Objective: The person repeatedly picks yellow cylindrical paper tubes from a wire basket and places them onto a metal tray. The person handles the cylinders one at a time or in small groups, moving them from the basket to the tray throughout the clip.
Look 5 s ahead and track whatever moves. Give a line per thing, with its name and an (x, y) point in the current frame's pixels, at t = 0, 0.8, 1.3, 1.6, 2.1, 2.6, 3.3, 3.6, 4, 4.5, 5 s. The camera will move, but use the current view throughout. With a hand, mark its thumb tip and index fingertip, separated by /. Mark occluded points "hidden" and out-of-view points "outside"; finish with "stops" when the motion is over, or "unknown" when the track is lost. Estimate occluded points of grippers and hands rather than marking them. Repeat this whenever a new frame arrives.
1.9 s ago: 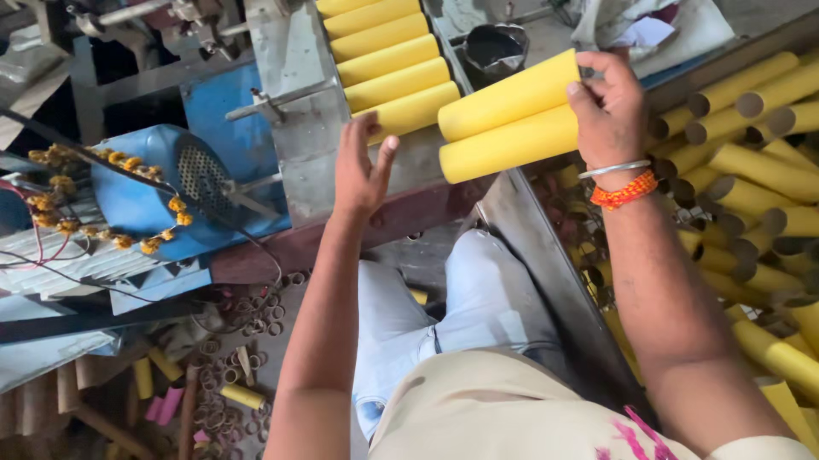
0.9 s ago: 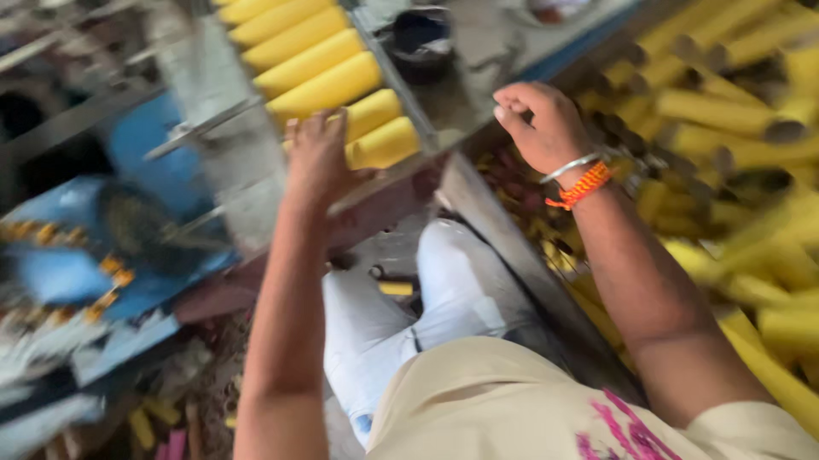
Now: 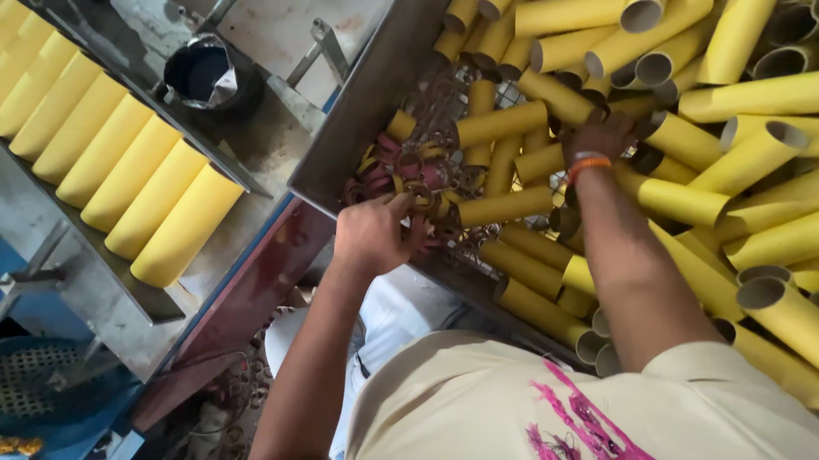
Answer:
pair of yellow paper tubes: hidden (485, 162) (485, 132) (470, 171) (171, 190) (144, 181) stops
pair of yellow paper tubes: hidden hidden hidden hidden hidden hidden (514, 119) (500, 116) (435, 114) (203, 202) (212, 195)
left hand: (421, 220)/(412, 204) (427, 227)/(414, 197) (425, 223)/(411, 202) (426, 225)/(412, 194) (252, 236)/(105, 164) (235, 244)/(134, 181) (422, 208)/(401, 172) (416, 203)/(396, 169) (316, 208)/(282, 171) (110, 266)/(87, 252) (240, 242)/(164, 187)
right hand: (562, 132)/(599, 112) (515, 120)/(516, 92) (474, 178)/(471, 171) (469, 123)/(470, 122) (184, 139)/(156, 117) (420, 116)/(419, 99) (475, 158)/(499, 120) (498, 142)/(504, 133) (506, 73)/(489, 50) (217, 155)/(181, 154) (407, 104)/(399, 87)

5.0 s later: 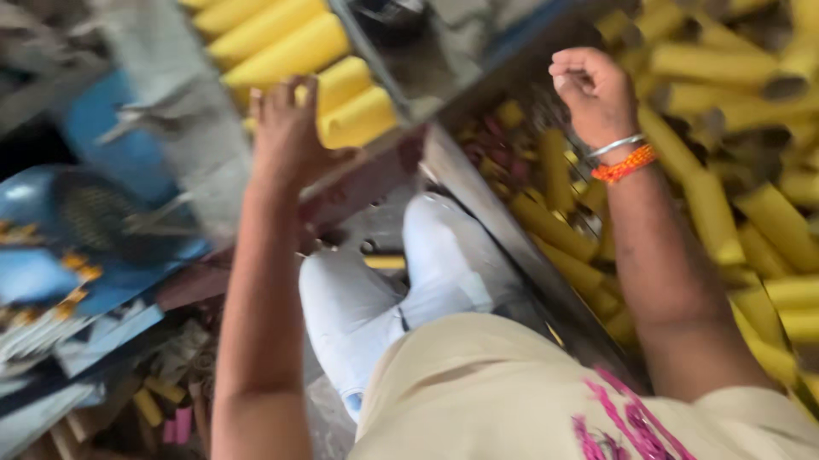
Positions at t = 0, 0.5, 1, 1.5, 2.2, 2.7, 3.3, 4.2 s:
pair of yellow paper tubes: (339, 105) (273, 68) stops
pair of yellow paper tubes: hidden hidden (568, 177) (574, 183) (569, 152) (333, 71) (246, 19) (246, 19)
left hand: (355, 154)/(316, 76) (537, 186)/(532, 143) (535, 190)/(525, 162) (529, 186)/(515, 165) (531, 184)/(525, 144) (351, 124)/(271, 29) (363, 112)/(328, 33) (548, 156)/(536, 126)
right hand: (557, 79)/(557, 62) (505, 216)/(510, 185) (548, 148)/(557, 115) (573, 158)/(585, 133) (583, 135)/(588, 100) (348, 48)/(345, 15) (604, 81)/(603, 80) (555, 118)/(583, 111)

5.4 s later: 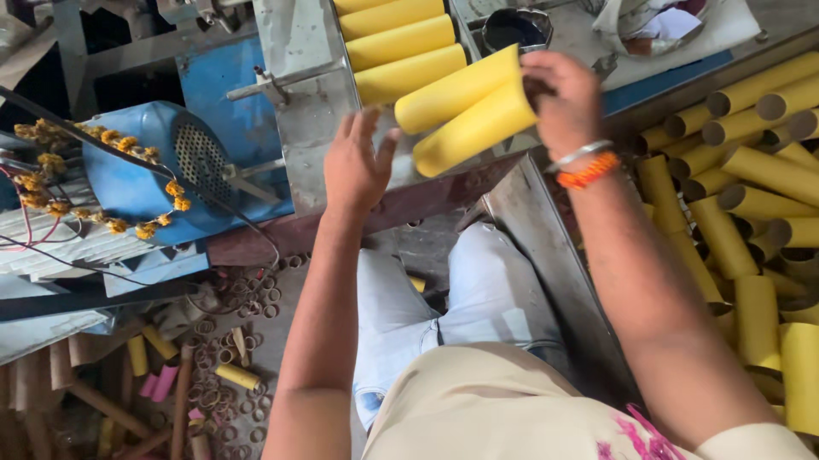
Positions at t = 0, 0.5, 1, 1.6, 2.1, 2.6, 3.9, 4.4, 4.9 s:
pair of yellow paper tubes: (466, 111) (436, 116) (379, 11) stops
pair of yellow paper tubes: hidden hidden (635, 236) (613, 229) (655, 260) (695, 136) (402, 72) stops
pair of yellow paper tubes: hidden hidden hidden hidden hidden hidden (687, 250) (624, 234) (639, 209)
left hand: (404, 136)/(380, 110) (427, 156)/(414, 88) (620, 243)/(638, 198) (615, 239)/(613, 217) (612, 241)/(608, 225) (556, 232)/(557, 201) (630, 251)/(636, 212) (621, 248)/(622, 216) (615, 241)/(617, 207)
right hand: (533, 96)/(521, 59) (650, 139)/(653, 125) (638, 276)/(638, 243) (617, 252)/(623, 245) (671, 276)/(671, 275) (767, 156)/(809, 136) (609, 338)/(595, 315) (613, 268)/(614, 257) (665, 231)/(657, 220)

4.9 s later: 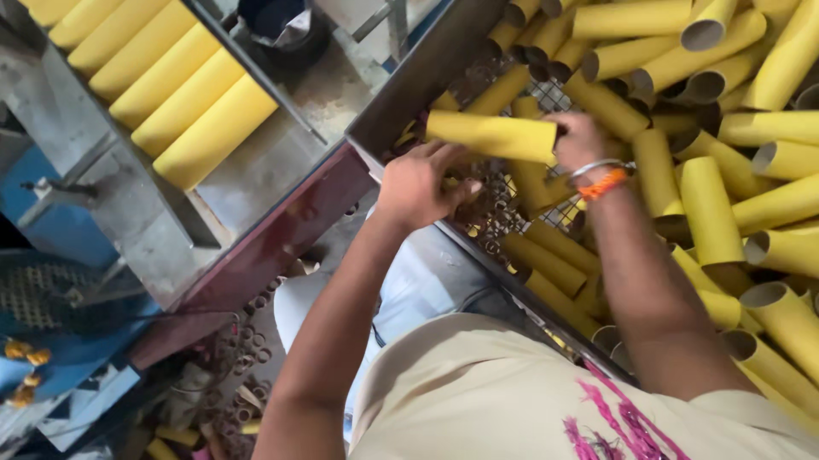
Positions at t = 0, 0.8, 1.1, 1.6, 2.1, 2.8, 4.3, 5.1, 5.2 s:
pair of yellow paper tubes: (494, 138) (240, 154) (261, 144) (169, 77) stops
pair of yellow paper tubes: hidden hidden hidden (528, 110) (529, 103) (515, 102) (216, 134) stops
left hand: (472, 188)/(461, 152) (268, 214)/(155, 136) (272, 193)/(212, 128) (483, 168)/(472, 111) (489, 164)/(479, 131) (472, 163)/(463, 125) (392, 174)/(369, 114) (474, 182)/(461, 159) (470, 183)/(458, 162)
right hand: (546, 137)/(535, 127) (282, 120)/(252, 106) (383, 82)/(361, 52) (507, 158)/(526, 119) (500, 135)/(495, 113) (543, 74)/(543, 59) (547, 145)/(553, 134) (510, 156)/(510, 129) (517, 158)/(518, 130)

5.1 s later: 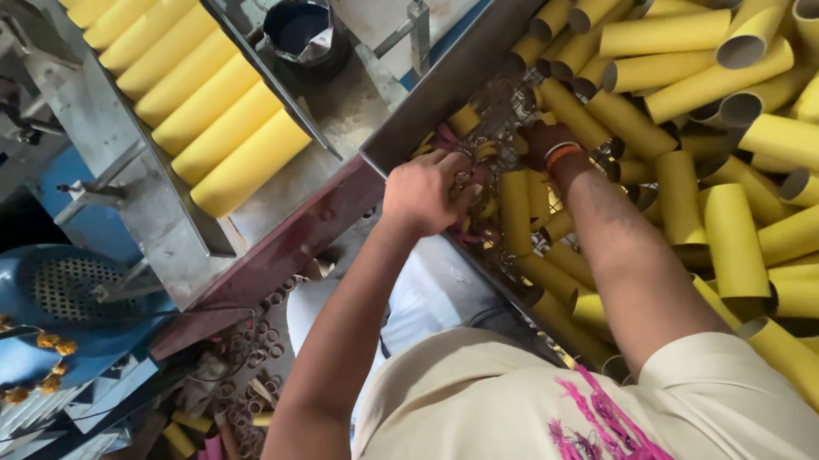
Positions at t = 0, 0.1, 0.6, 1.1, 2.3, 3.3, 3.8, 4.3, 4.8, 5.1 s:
pair of yellow paper tubes: (522, 198) (522, 198) (499, 221) (482, 195) (199, 113) stops
pair of yellow paper tubes: hidden hidden hidden hidden (549, 127) (549, 127) (531, 169) (469, 205) (400, 137) (259, 99)
left hand: (475, 192)/(463, 169) (471, 193)/(460, 172) (471, 190)/(459, 174) (397, 229)/(395, 189) outside/(508, 394) (596, 426)/(620, 433) (548, 403)/(559, 406) unknown
right hand: (519, 161)/(520, 134) (526, 163)/(528, 135) (492, 183)/(479, 172) (540, 153)/(540, 135) (547, 144)/(560, 132) (572, 137)/(614, 126) (580, 143)/(593, 125) (462, 216)/(459, 208) (456, 71)/(440, 39) (289, 3)/outside

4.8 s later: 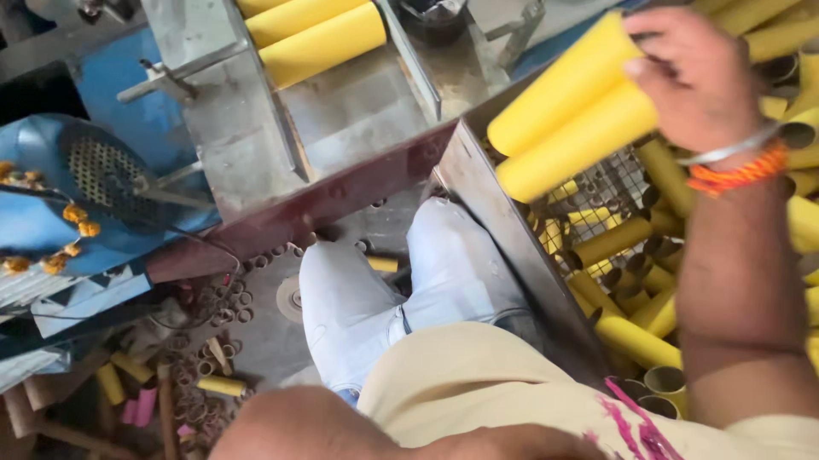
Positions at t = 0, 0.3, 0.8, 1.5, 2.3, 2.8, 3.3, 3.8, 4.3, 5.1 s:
pair of yellow paper tubes: (572, 109) (440, 40) (332, 40) stops
pair of yellow paper tubes: hidden hidden hidden (577, 162) (591, 142) (627, 126) (408, 61) (355, 45) stops
pair of yellow paper tubes: hidden hidden hidden hidden hidden hidden hidden hidden (652, 209) (617, 175)
left hand: outside/(600, 456) (459, 413)/(475, 375) (401, 396)/(404, 376) (303, 353)/(299, 347) (445, 296)/(442, 287) (415, 270)/(412, 250) (396, 138)/(356, 9) (386, 123)/(368, 40) (559, 206)/(564, 177) (536, 200)/(542, 182)
right hand: (632, 69)/(631, 37) outside (518, 45)/(526, 21) (572, 238)/(574, 238) (596, 163)/(600, 164) (664, 120)/(659, 116) (455, 39)/(443, 20) (627, 167)/(630, 146) (655, 214)/(667, 195) (660, 146)/(663, 137)

